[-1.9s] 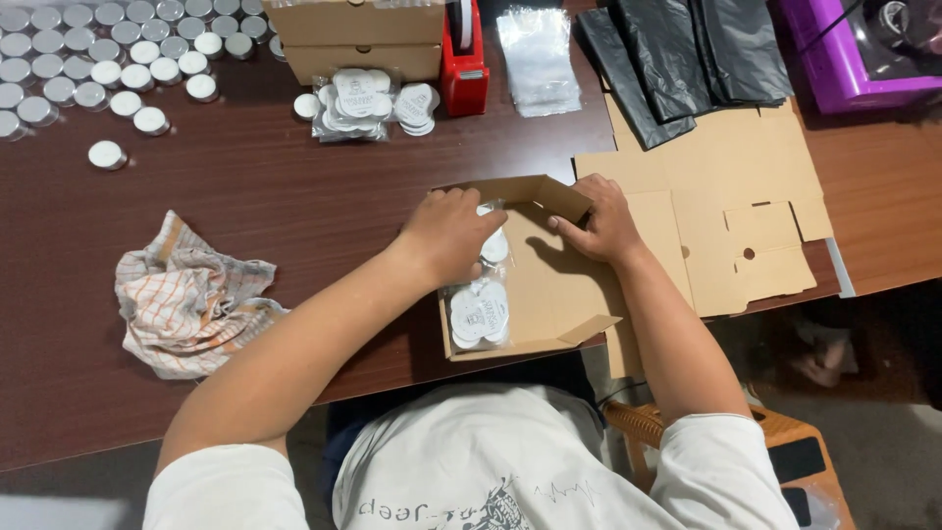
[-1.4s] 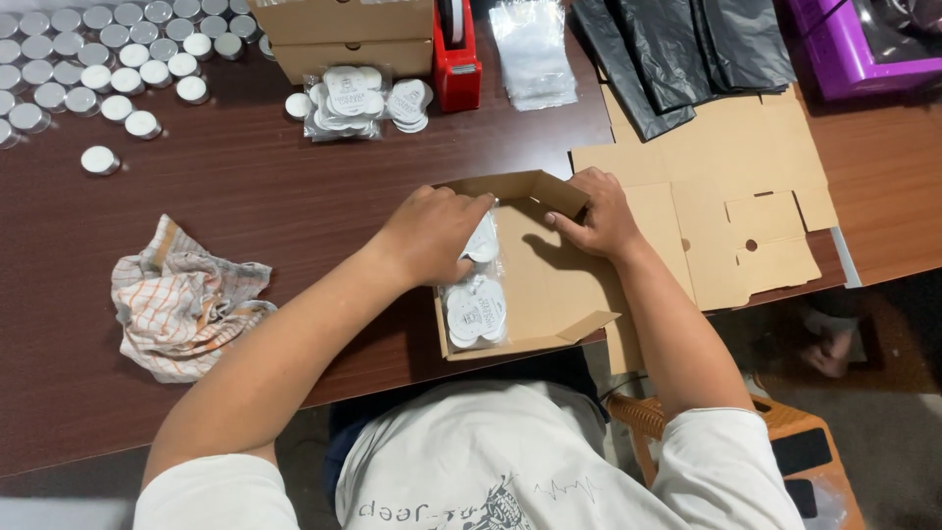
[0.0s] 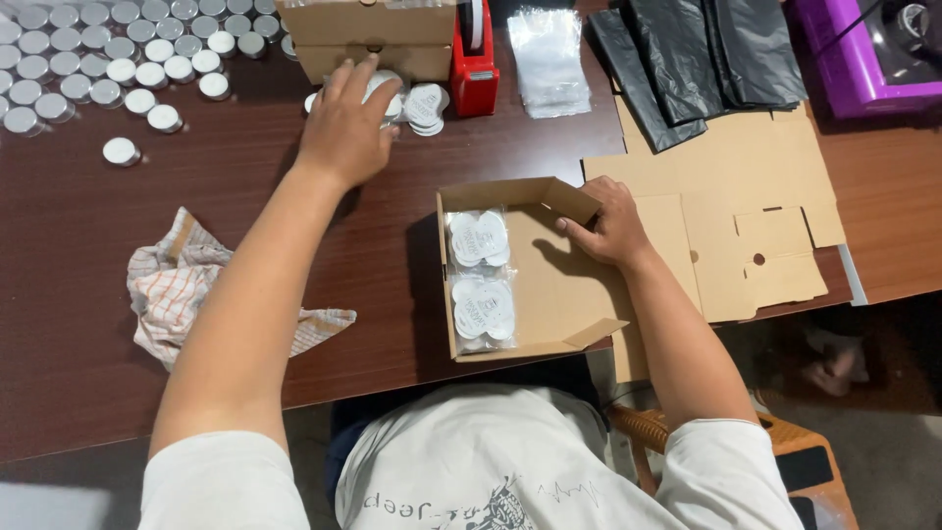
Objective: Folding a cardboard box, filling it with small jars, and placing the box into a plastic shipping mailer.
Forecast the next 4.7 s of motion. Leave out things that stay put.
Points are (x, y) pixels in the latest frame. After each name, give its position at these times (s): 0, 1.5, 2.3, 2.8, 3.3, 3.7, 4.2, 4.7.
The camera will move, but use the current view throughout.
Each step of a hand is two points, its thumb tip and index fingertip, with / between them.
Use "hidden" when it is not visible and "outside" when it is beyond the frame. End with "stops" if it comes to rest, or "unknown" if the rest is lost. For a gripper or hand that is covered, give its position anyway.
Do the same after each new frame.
clear packet of small jars with white labels: (374, 94) (487, 238) (478, 229) stops
clear packet of small jars with white labels: (354, 113) (354, 113) (367, 109) (378, 123) (555, 233) (548, 284) (541, 281) (556, 287)
left hand: (394, 130)/(399, 89) (476, 263)/(504, 221) (370, 142)/(374, 98) (389, 156)/(379, 90) (576, 259)/(546, 227) (562, 281)/(549, 257) (541, 278)/(544, 256) (383, 163)/(385, 127)

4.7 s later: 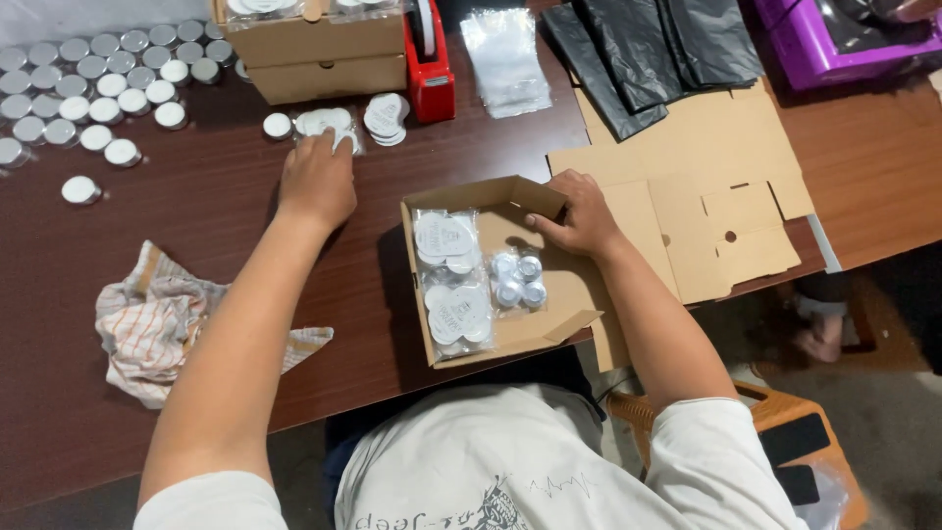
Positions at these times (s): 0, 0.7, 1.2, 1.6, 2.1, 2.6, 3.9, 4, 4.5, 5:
cardboard box with hinged lid: (503, 274) (502, 274) (503, 274) (500, 275) (502, 274) (507, 275) (461, 326) (461, 326) (467, 324) (470, 319)
clear packet of small jars with white labels: (327, 132) (360, 164) (518, 261) (517, 282) (475, 285) stops
left hand: (347, 178)/(346, 143) (389, 185)/(351, 132) (553, 258)/(522, 249) (531, 306)/(518, 264) (502, 227)/(499, 186) (499, 198)/(535, 179) (425, 263)/(449, 229) (428, 266)/(450, 234) (428, 203)/(452, 217) (441, 190)/(418, 155)
right hand: (528, 220)/(539, 199) (528, 220)/(539, 201) (529, 217)/(541, 201) (528, 217)/(537, 199) (528, 218)/(540, 204) (541, 229)/(544, 201) (554, 291)/(527, 281) (555, 287)/(525, 283) (581, 277)/(546, 275) (609, 254)/(654, 235)

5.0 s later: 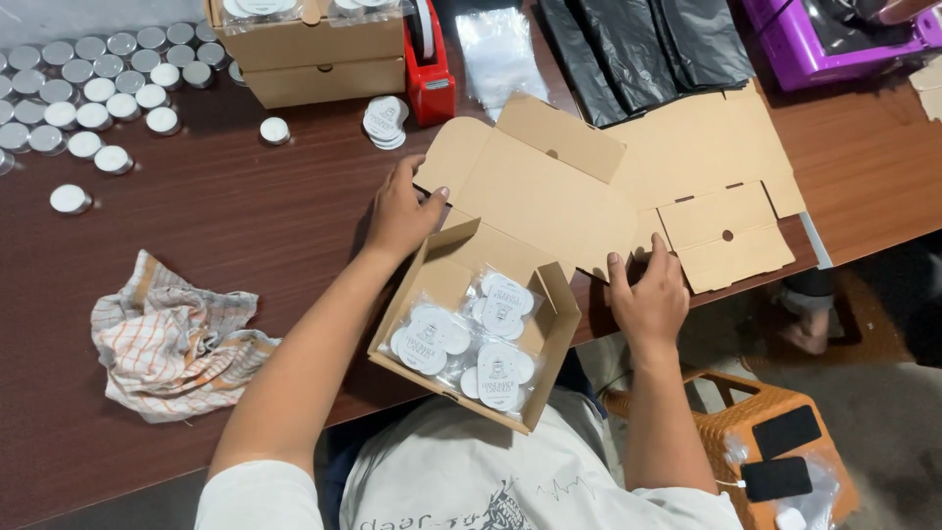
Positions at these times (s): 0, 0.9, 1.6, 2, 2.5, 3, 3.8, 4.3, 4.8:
cardboard box with hinged lid: (474, 324) (484, 316) (513, 312) (511, 309) (510, 312) (511, 313) (508, 299) stops
left hand: (443, 195)/(419, 160) (428, 195)/(427, 178) (441, 229)/(439, 223) (435, 237)/(415, 202) (453, 254)/(445, 210) (452, 262)/(446, 224) (437, 247)/(425, 206) (438, 251)/(441, 213) (440, 281)/(429, 219)
right hand: (612, 258)/(654, 237) (618, 243)/(639, 231) (577, 258)/(586, 236) (584, 250)/(590, 232) (567, 266)/(585, 232) (563, 257)/(575, 243) (606, 257)/(596, 215) (598, 287)/(596, 248) (591, 295)/(594, 249)

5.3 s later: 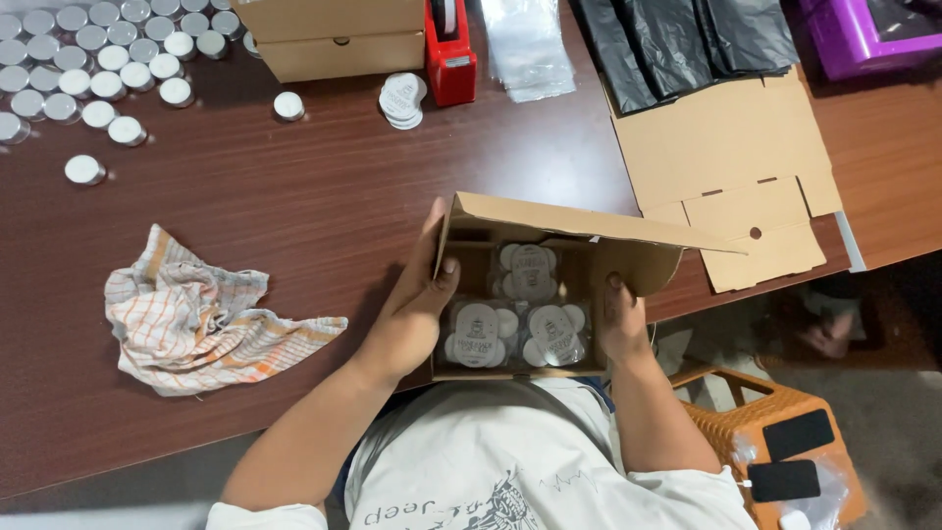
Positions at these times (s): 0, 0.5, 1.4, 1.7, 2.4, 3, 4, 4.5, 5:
cardboard box with hinged lid: (524, 291) (519, 290) (522, 300) (518, 287) (512, 278) (507, 281) (497, 286) (478, 273) (480, 267)
left hand: (454, 252)/(442, 189) (454, 277)/(438, 207) (433, 427)/(427, 271) (453, 379)/(432, 267) (463, 351)/(437, 268) (445, 353)/(438, 276) (447, 311)/(404, 249) (438, 290)/(383, 232) (486, 341)/(434, 228)
right hand: (598, 287)/(605, 263) (578, 269)/(583, 244) (643, 434)/(607, 262) (590, 385)/(592, 276) (575, 337)/(575, 278) (597, 326)/(572, 288) (566, 300)/(590, 238) (549, 277)/(560, 216) (553, 265)/(555, 207)

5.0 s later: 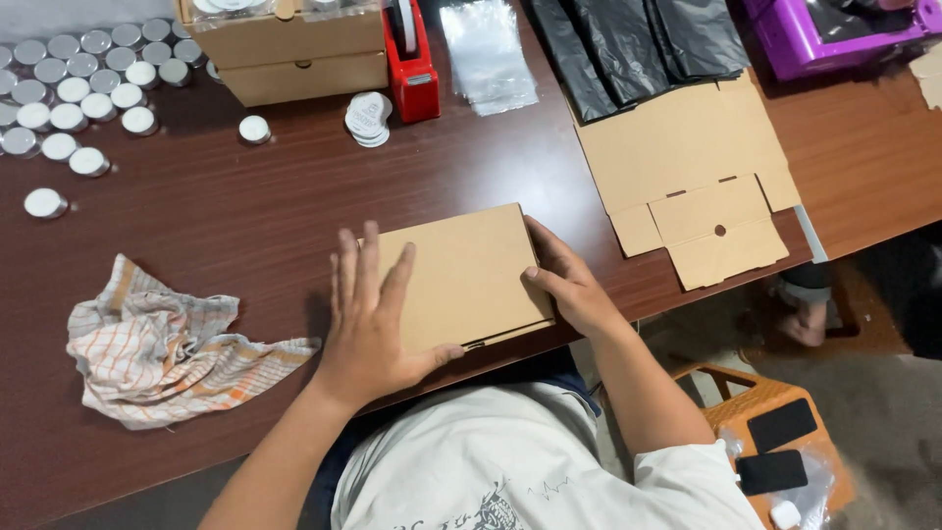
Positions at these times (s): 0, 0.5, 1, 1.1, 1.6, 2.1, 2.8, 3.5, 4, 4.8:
cardboard box with hinged lid: (455, 281) (459, 287) (459, 287) (459, 287) (459, 287) (459, 287) (459, 287) (459, 287) (459, 287) (481, 267)
black plastic shipping mailer: (696, 38) (696, 38) outside outside (675, 21) (506, 83) (341, 154) (346, 162) (332, 163) (285, 244)
left hand: (463, 354)/(405, 246) (467, 355)/(452, 260) (469, 353)/(456, 258) (470, 354)/(455, 258) (476, 353)/(450, 256) (445, 171)/(439, 160) (392, 192)/(369, 166) (345, 189)/(332, 184) (288, 183)/(278, 178) (345, 258)/(349, 221)
right hand: (526, 275)/(525, 219) (624, 123)/(622, 107) (703, 61)/(697, 58) (718, 49)/(715, 39) (759, 36)/(754, 27) (641, 69)/(625, 55) (438, 229)/(445, 146) (464, 249)/(458, 150) (533, 372)/(509, 219) (539, 344)/(535, 240)

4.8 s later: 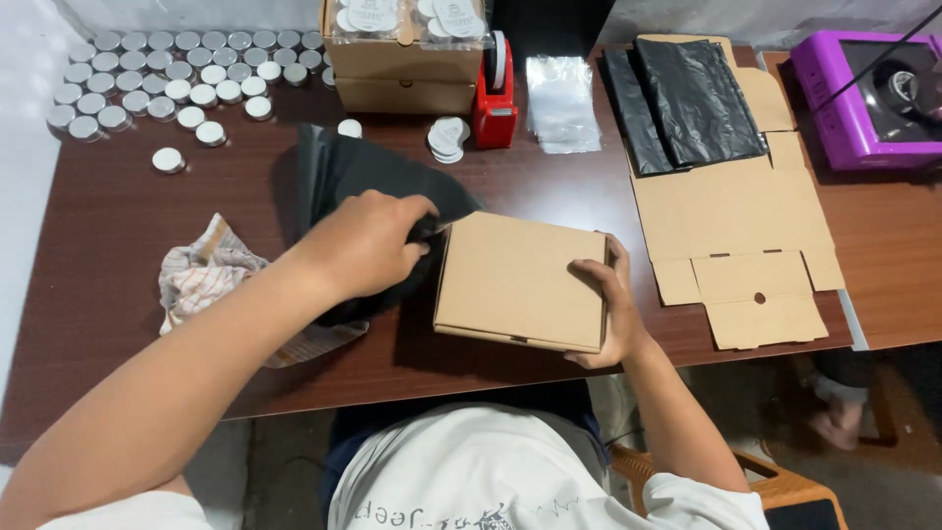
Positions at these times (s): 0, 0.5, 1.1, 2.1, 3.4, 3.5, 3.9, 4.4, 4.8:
cardboard box with hinged lid: (523, 283) (575, 248) (528, 282) (518, 295) (513, 290) (513, 290) (513, 290) (525, 296) (521, 304)
black plastic shipping mailer: (375, 213) (392, 233) (379, 227) (371, 226) (395, 208) (395, 208) (391, 210) (411, 212) (415, 209)
left hand: (413, 242)/(420, 213) (469, 232)/(464, 226) (468, 204)/(458, 229) (488, 202)/(479, 203) (449, 305)/(424, 295) (439, 332)/(402, 329) (440, 310)/(406, 305) (447, 315)/(446, 318) (482, 330)/(444, 316)
right hand: (565, 364)/(578, 265) (586, 343)/(645, 258) (539, 377)/(583, 287) (538, 387)/(573, 293) (609, 315)/(610, 237) (584, 263)/(602, 207) (494, 203)/(474, 175) (543, 220)/(514, 195) (528, 227)/(510, 211)

